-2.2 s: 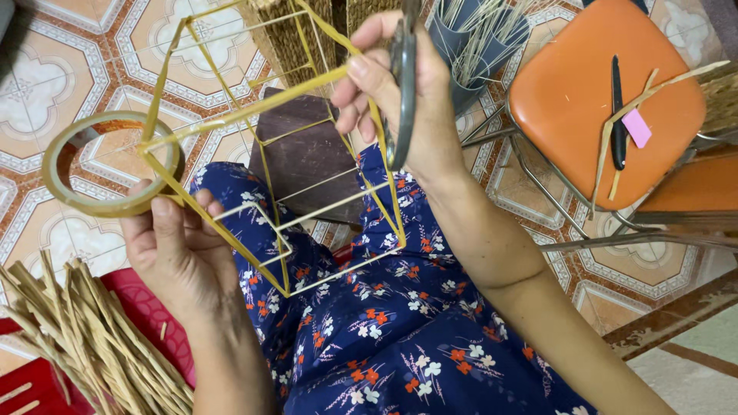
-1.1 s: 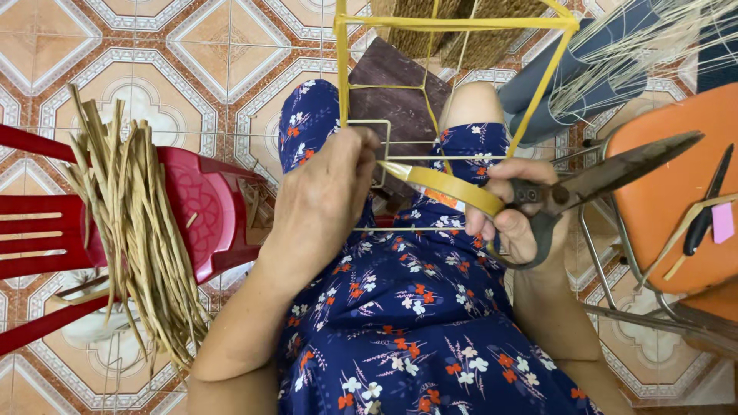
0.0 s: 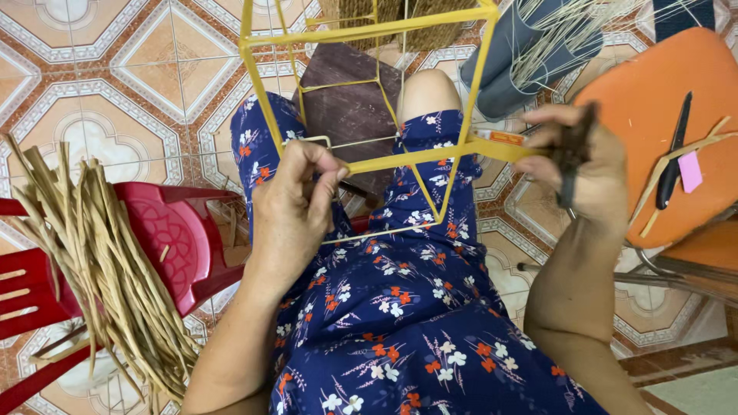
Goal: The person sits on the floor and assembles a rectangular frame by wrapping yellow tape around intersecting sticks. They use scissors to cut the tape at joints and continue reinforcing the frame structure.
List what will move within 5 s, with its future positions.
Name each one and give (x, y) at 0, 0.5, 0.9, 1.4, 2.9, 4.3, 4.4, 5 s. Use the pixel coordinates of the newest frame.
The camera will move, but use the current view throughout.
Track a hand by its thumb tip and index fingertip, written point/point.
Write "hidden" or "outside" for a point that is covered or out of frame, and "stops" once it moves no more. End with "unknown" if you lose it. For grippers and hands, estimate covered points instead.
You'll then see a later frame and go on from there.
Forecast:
yellow-taped rectangular wire frame: (363, 110) (368, 91) (370, 78) (374, 73) (353, 92) (386, 75) (390, 69) (359, 68)
roll of yellow tape: (507, 145) (478, 148) (484, 152) (487, 157) (525, 140) (218, 191) (233, 198) (407, 259)
large dark scissors: (573, 152) (540, 142) (543, 148) (555, 155) (480, 223) (538, 45) (537, 32) (499, 212)
left hand: (338, 169)/(329, 166) (397, 184)/(426, 136) (437, 177)/(443, 153) (470, 171)/(463, 155) (494, 133)/(499, 120) (233, 256)/(217, 234) (242, 263)/(229, 241) (344, 290)/(351, 262)
right hand: (522, 166)/(532, 119) (497, 162)/(506, 118) (499, 164)/(508, 122) (506, 169)/(518, 126) (451, 226)/(453, 217) (505, 33)/(497, 50) (508, 12)/(499, 37) (460, 247)/(443, 193)

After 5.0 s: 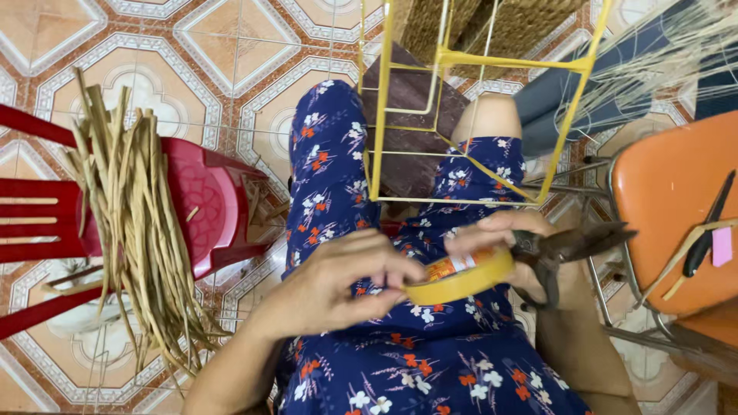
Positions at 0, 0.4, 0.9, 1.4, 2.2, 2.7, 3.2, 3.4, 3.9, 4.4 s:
yellow-taped rectangular wire frame: (467, 86) (467, 86) (477, 78) (478, 91) (480, 87) (457, 89) (436, 75) (435, 78) (434, 81) (440, 84)
roll of yellow tape: (459, 274) (465, 228) (468, 214) (590, 216) (558, 208) (555, 214) (585, 221) (586, 220) (588, 217) (637, 198)
large dark scissors: (559, 251) (597, 245) (614, 208) (686, 241) (632, 228) (621, 230) (614, 227) (642, 252) (520, 283) (523, 264)
left hand: (392, 289)/(407, 264) (358, 196)/(359, 166) (387, 198)/(382, 174) (378, 193)/(370, 178) (416, 224)/(440, 187) (521, 223)/(518, 212) (565, 210)/(563, 206) (561, 200)/(558, 193) (565, 198)/(576, 185) (604, 188)/(616, 182)
right hand: (512, 276)/(504, 220) (531, 255)/(530, 213) (538, 239)/(538, 187) (609, 248)/(638, 209) (576, 223)/(603, 189) (566, 226)/(592, 191) (562, 224)/(598, 189) (568, 244)/(615, 224) (491, 295)/(494, 274) (499, 257)/(497, 253)

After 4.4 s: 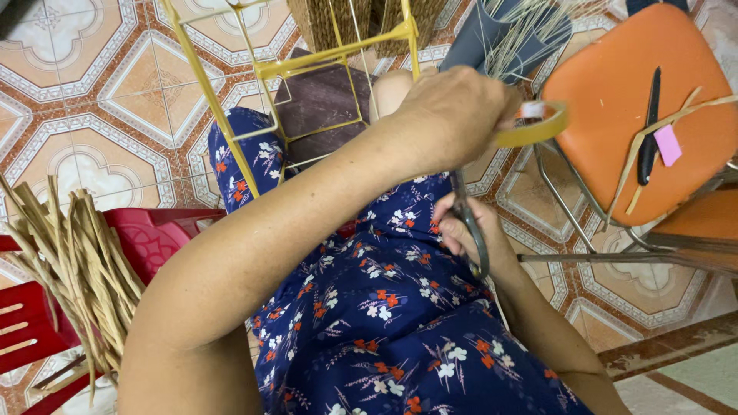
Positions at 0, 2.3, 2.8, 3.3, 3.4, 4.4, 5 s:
yellow-taped rectangular wire frame: (306, 81) hidden (303, 90) (313, 92) (313, 81) (318, 86) (315, 55)
roll of yellow tape: (528, 123) (208, 165) (337, 143) (328, 117) (328, 117) (503, 85) (421, 103)
large dark scissors: (466, 219) hidden (422, 97) (400, 76) (401, 79) (533, 46) (463, 79)
left hand: (496, 124)/(506, 115) (230, 218)/(218, 204) (250, 160)/(238, 135) (238, 122)/(222, 117) (237, 123)/(227, 121) (254, 132)/(236, 129) (253, 131)/(239, 104)

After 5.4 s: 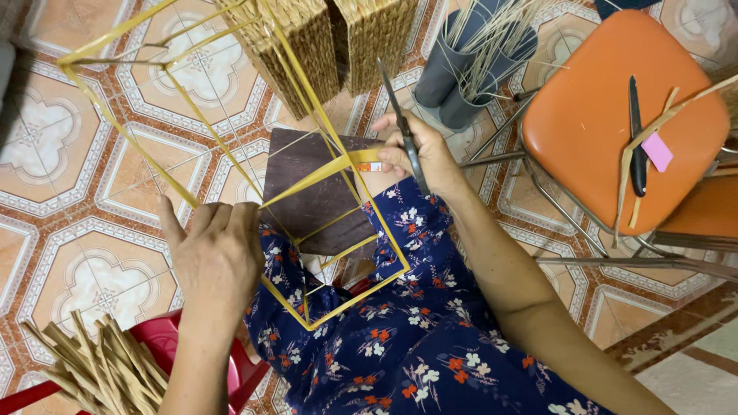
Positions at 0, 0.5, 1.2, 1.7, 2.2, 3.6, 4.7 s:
yellow-taped rectangular wire frame: (248, 156) (245, 150) (252, 214) (252, 164) (250, 164) (245, 185) (237, 166)
roll of yellow tape: (371, 160) (369, 154) (276, 239) (250, 222) (244, 239) (370, 110) hidden
large dark scissors: (402, 127) (406, 122) (277, 190) (247, 188) (236, 212) (370, 83) (355, 111)
left hand: (255, 212)/(249, 205) (334, 170)/(333, 165) (244, 247)/(248, 268) (220, 231)/(228, 219) (229, 249)/(227, 244) (219, 246)/(223, 248) (229, 249)/(222, 244)
right hand: (379, 153)/(378, 125) (380, 148)/(377, 122) (278, 220)/(260, 202) (246, 218)/(244, 176) (237, 240)/(231, 200) (363, 118)/(360, 76) (343, 129)/(358, 107)

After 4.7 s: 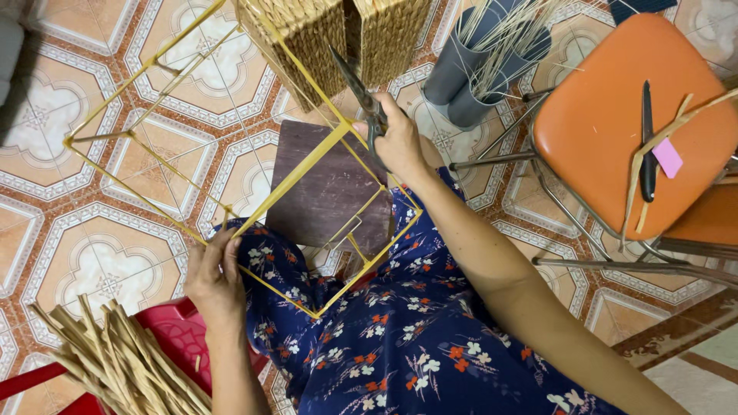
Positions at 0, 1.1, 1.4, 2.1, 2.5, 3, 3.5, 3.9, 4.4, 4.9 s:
yellow-taped rectangular wire frame: (248, 156) (247, 154) (236, 166) (323, 177) (333, 169) (278, 181) (265, 192) (270, 190) (255, 180) (260, 175)
roll of yellow tape: hidden (351, 129) (358, 138) (363, 184) (340, 195) (264, 201) (358, 132) (368, 139) (346, 158) (334, 157)
large dark scissors: (367, 106) (362, 113) (372, 116) (384, 110) (371, 128) (284, 135) (375, 83) (378, 96) (373, 124) (363, 132)
left hand: (235, 240)/(228, 234) (330, 137)/(331, 132) (337, 147)/(331, 143) (303, 202)/(305, 211) (278, 214)/(285, 214) (241, 221)/(251, 212) (224, 234)/(235, 236) (225, 234)/(214, 233) (240, 223)/(230, 222) (293, 163)/(289, 145)
right hand: (354, 124)/(370, 102) (348, 124)/(361, 109) (353, 138)/(354, 114) (379, 168)/(351, 128) (351, 177)/(338, 141) (274, 182)/(257, 151) (361, 132)/(344, 95) (368, 135)/(359, 105) (351, 150)/(348, 127) (339, 149)/(341, 139)

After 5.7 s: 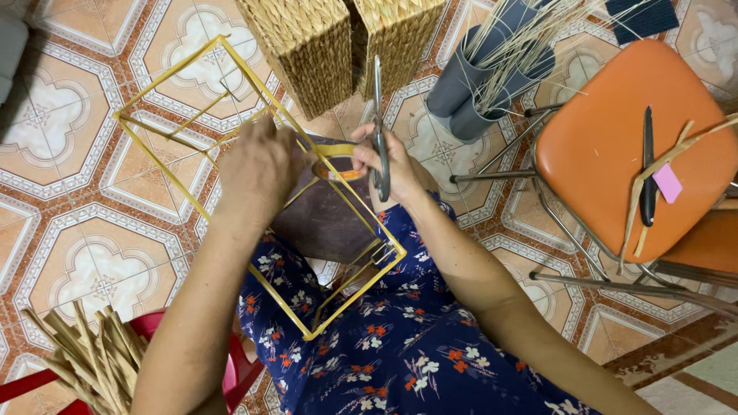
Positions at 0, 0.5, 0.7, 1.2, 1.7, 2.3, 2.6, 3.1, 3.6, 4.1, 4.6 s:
yellow-taped rectangular wire frame: (259, 184) (257, 185) (256, 188) (253, 186) (253, 191) (252, 188) (240, 187) (256, 179) stops
roll of yellow tape: (339, 163) (348, 148) (348, 139) (354, 126) (354, 124) (355, 100) (308, 130) (203, 196) (424, 188) (604, 158) (597, 167)
large dark scissors: (378, 133) (374, 115) (392, 109) (386, 206) (368, 197) (352, 180) (340, 129) (333, 141) (458, 176) (630, 165) (638, 171)
left hand: (309, 159)/(288, 145) (322, 154)/(333, 142) (321, 154)/(329, 143) (321, 147)/(331, 130) (323, 146)/(331, 130) (325, 117)/(335, 105) (230, 74)/(223, 72) (226, 240)/(214, 235) (319, 242)/(305, 208) (252, 259)/(232, 238) (270, 255)/(277, 237)
right hand: (354, 150)/(353, 137) (351, 139)/(357, 112) (362, 135)/(378, 103) (373, 229)/(373, 219) (349, 213)/(356, 212) (337, 190)/(341, 198) (317, 161)/(327, 140) (321, 162)/(322, 126) (450, 177)/(436, 167) (608, 158)/(620, 159) (614, 188)/(648, 185)

